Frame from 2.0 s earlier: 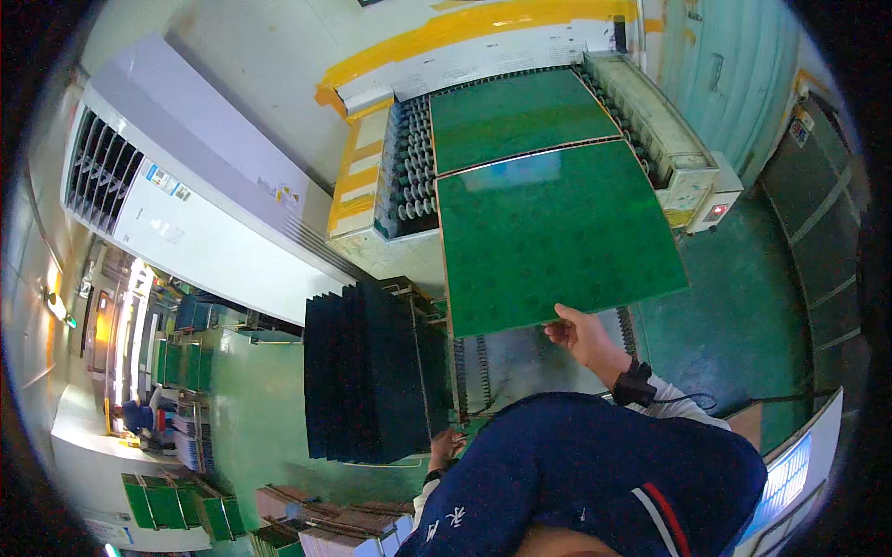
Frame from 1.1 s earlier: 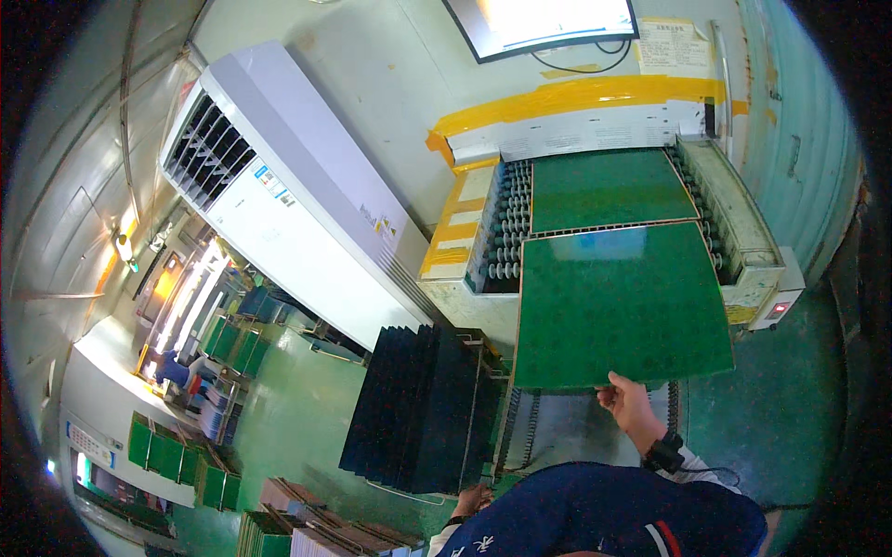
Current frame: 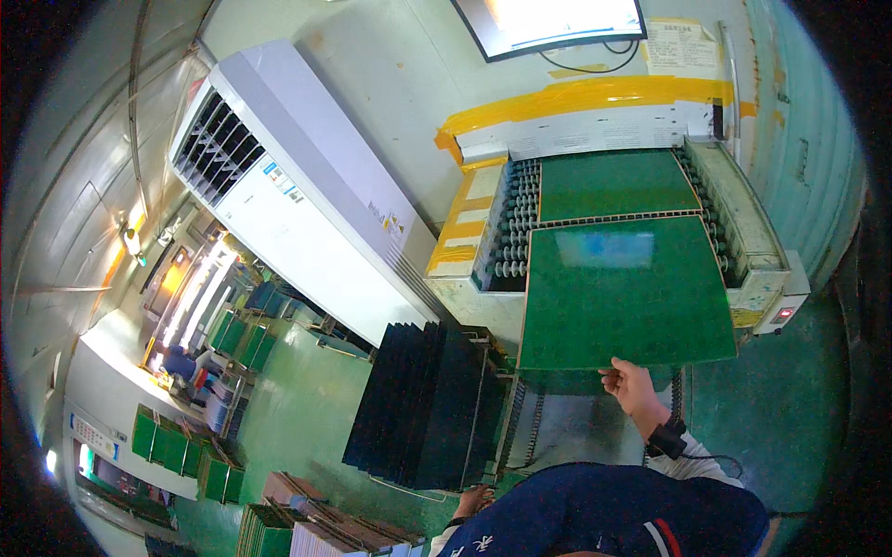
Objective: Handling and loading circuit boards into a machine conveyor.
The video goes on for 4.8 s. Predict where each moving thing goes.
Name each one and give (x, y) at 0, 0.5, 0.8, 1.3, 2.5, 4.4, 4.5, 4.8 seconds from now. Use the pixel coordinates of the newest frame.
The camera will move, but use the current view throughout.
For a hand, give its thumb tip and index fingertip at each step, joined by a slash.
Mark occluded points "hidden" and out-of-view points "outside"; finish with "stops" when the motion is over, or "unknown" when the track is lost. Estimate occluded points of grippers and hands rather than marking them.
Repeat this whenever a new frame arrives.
green circuit board: (626, 290) (624, 282) (625, 278) (623, 273) (628, 262) (595, 261) stops
green circuit board: (592, 380) (592, 380) (592, 380) (592, 380) (592, 380) (577, 374) (574, 375) (582, 374)
right hand: (617, 359)/(614, 365) (616, 351)/(613, 357) (616, 347)/(611, 353) (617, 341)/(613, 347) (614, 325)/(609, 333) (603, 359)/(604, 346) (603, 359)/(604, 346) (611, 357)/(611, 347)

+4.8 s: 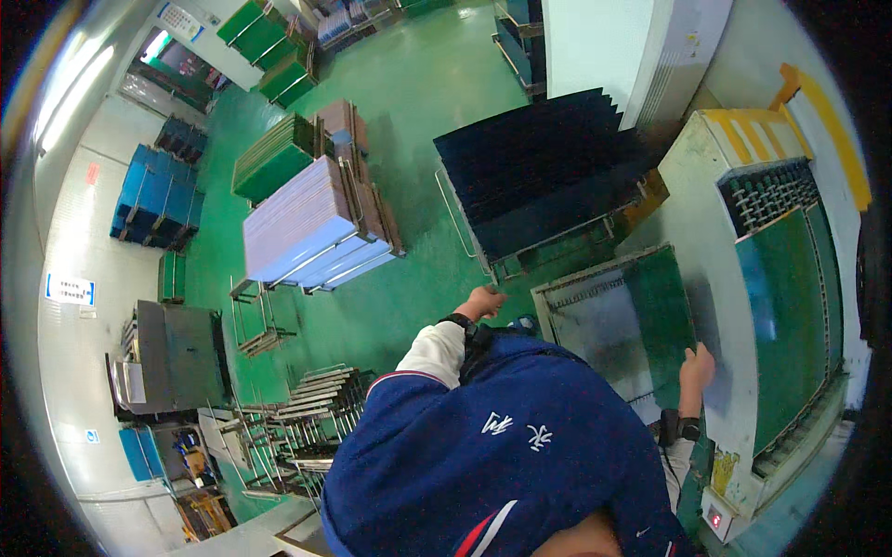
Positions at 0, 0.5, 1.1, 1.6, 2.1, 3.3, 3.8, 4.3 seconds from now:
green circuit board: (661, 323) (676, 329) (711, 339) (705, 288) (684, 311) (714, 385) (712, 363) (723, 359)
green circuit board: hidden hidden hidden (656, 295) (650, 299) (555, 108) (546, 105) (545, 109)
left hand: (506, 296)/(501, 302) (493, 294)/(492, 296) (513, 280)/(509, 283) (593, 257)/(601, 261) (604, 246)/(617, 264) (448, 117)/(478, 116) (439, 126)/(468, 122) (439, 130)/(469, 124)
right hand: (689, 352)/(697, 347) (702, 358)/(705, 352) (737, 384)/(743, 378) (743, 403)/(750, 397) (722, 407)/(723, 402) (663, 447)/(665, 443) (662, 421)/(658, 414) (675, 413)/(669, 407)

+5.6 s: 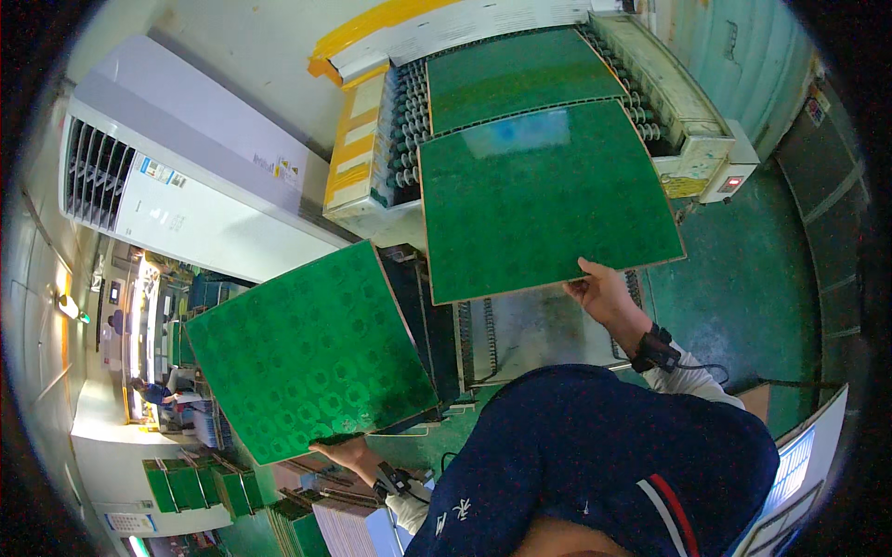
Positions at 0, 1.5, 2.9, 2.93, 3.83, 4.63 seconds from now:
green circuit board: (546, 198) (532, 177) (526, 158) (526, 158) (521, 144) (481, 133)
green circuit board: (309, 351) (311, 358) (313, 354) (314, 354) (315, 352) (329, 350)
right hand: (582, 259)/(575, 264) (577, 232)/(569, 237) (574, 212)/(573, 219) (574, 211)/(573, 219) (571, 198)/(569, 204) (548, 212)/(537, 228)

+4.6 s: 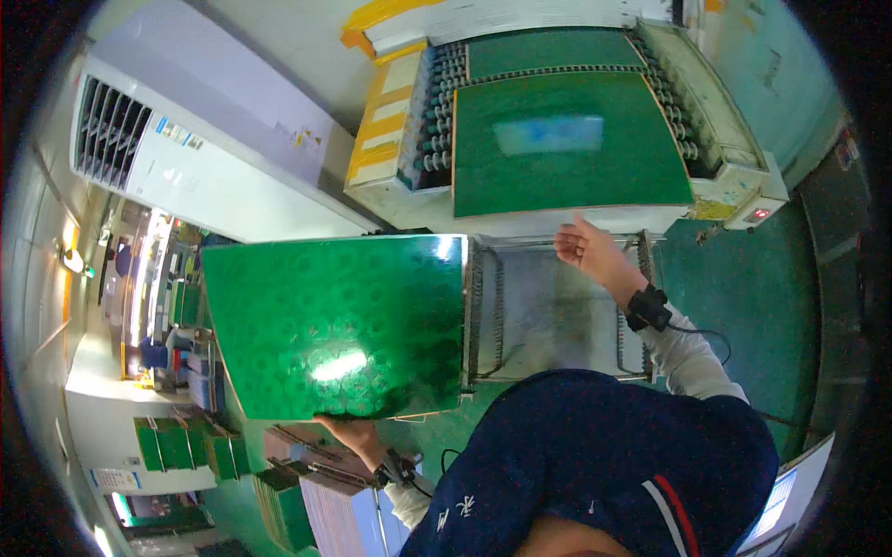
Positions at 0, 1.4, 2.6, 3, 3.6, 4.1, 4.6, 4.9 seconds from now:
green circuit board: (339, 327) (441, 290) (611, 249) (599, 263) (567, 259) (571, 256) (575, 244) (576, 240)
left hand: (313, 420)/(321, 391) (363, 367)/(384, 346) (425, 321)/(441, 320) (464, 336)/(478, 334) (455, 340)/(463, 339) (444, 325)/(457, 327) stops
right hand: (580, 217)/(566, 231) (538, 269)/(530, 252) (685, 305)/(669, 296) (670, 326)/(658, 320) (628, 329)/(618, 329) (624, 327)/(615, 322) (630, 314)/(620, 310) (630, 309)/(620, 304)

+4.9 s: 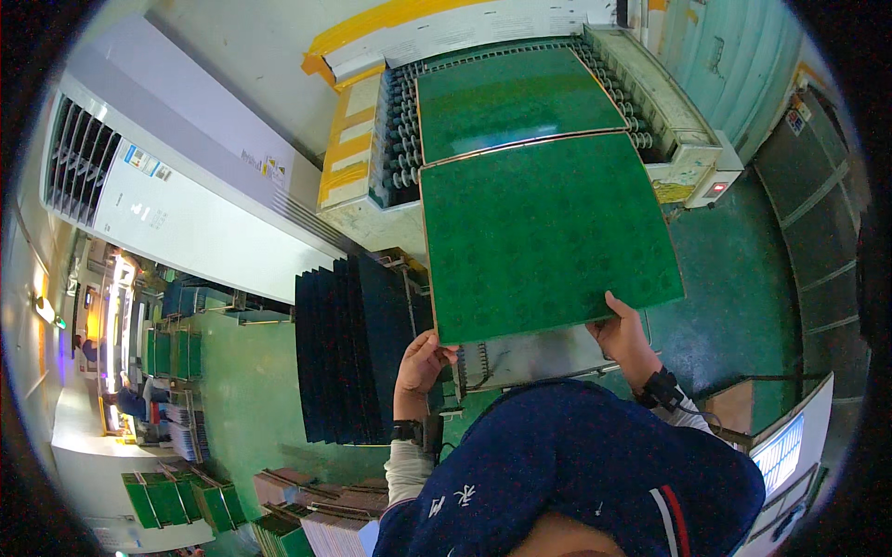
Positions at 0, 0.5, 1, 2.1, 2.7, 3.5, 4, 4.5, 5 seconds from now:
green circuit board: (549, 235) (549, 228) (547, 221) (543, 206) (542, 197) (541, 187) (540, 180) (538, 174) (536, 169)
left hand: (433, 337)/(446, 336) (430, 337)/(446, 333) (426, 339)/(441, 331) (451, 375)/(458, 372) (454, 387)/(460, 384) (453, 387)/(451, 380) stops
right hand: (610, 293)/(599, 290) (610, 284)/(598, 285) (607, 277)/(598, 277) (601, 259)/(595, 262) (601, 248)/(593, 249) (601, 234)/(595, 235) (599, 227)/(593, 227) (592, 221)/(589, 222) (589, 212)/(586, 214)

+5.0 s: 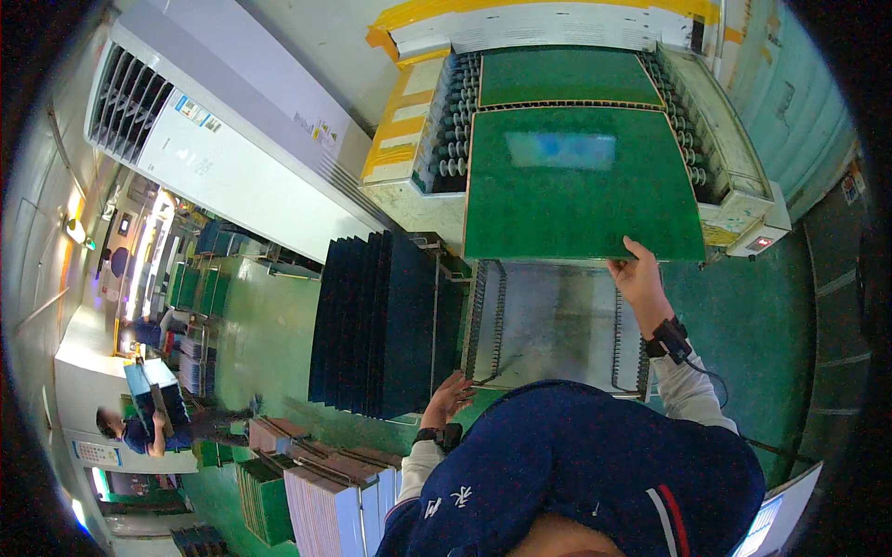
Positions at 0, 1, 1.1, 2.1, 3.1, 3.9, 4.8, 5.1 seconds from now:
green circuit board: (583, 182) (572, 173) (573, 169) (556, 155) stops
slotted metal wire rack: (557, 322) (557, 322) (557, 322) (557, 322) (557, 322) (564, 332) (571, 352) (566, 348)
left hand: (462, 379)/(460, 373) (476, 377)/(472, 367) (476, 376)/(472, 366) (472, 373)/(473, 365) (489, 361)/(484, 352) (479, 382)/(471, 376) (510, 409)/(489, 399) (507, 407)/(491, 392)
right hand: (628, 237)/(625, 239) (636, 213)/(631, 212) (637, 212)/(631, 212) (583, 354)/(585, 359) (616, 391)/(623, 385) (626, 337)/(627, 333) (607, 273)/(614, 274) (614, 268)/(617, 266)

